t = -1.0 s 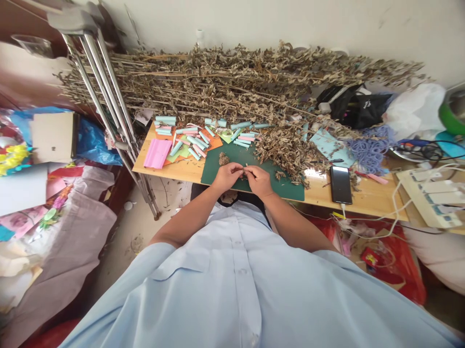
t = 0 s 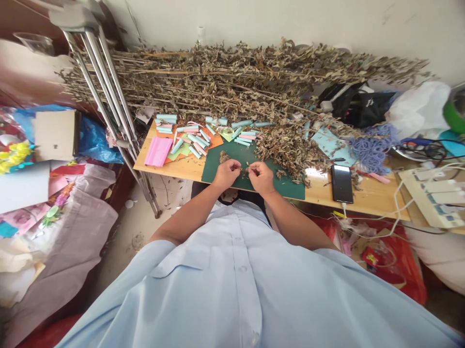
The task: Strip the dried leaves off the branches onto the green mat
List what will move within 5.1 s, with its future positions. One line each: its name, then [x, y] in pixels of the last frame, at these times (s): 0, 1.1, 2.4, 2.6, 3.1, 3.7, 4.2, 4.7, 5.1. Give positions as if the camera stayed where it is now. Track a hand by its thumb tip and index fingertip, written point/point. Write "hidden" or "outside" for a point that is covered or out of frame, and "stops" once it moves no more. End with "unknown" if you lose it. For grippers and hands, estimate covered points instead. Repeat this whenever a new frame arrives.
right hand: [249, 169]/[249, 167] [251, 165]/[250, 157] [249, 166]/[250, 160] [247, 167]/[248, 159] [247, 169]/[243, 162] [248, 166]/[249, 159] [246, 168]/[244, 163] [247, 167]/[246, 161] [245, 168]/[242, 163]

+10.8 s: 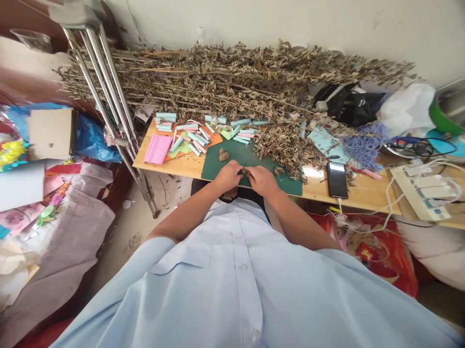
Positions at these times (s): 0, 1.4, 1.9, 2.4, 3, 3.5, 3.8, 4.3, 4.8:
left hand: [242, 175]/[244, 172] [236, 167]/[241, 165] stops
right hand: [249, 176]/[244, 170] [241, 172]/[242, 167] [247, 167]/[244, 169] [248, 170]/[243, 168] [241, 168]/[244, 169] [246, 170]/[245, 171] [240, 169]/[243, 168] [244, 172]/[241, 169] [245, 172]/[241, 172]

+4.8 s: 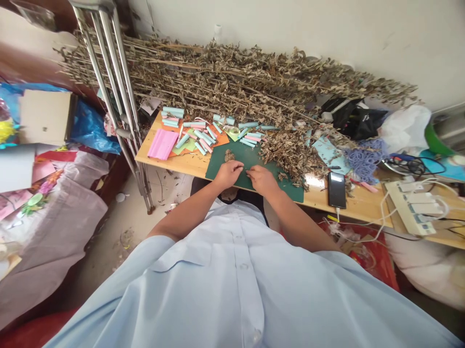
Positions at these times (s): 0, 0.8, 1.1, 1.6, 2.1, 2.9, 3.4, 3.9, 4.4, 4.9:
right hand: [249, 175]/[244, 174] [248, 169]/[243, 171] [249, 169]/[244, 167] [252, 170]/[251, 169] [248, 169]/[250, 166] [247, 168]/[249, 169] stops

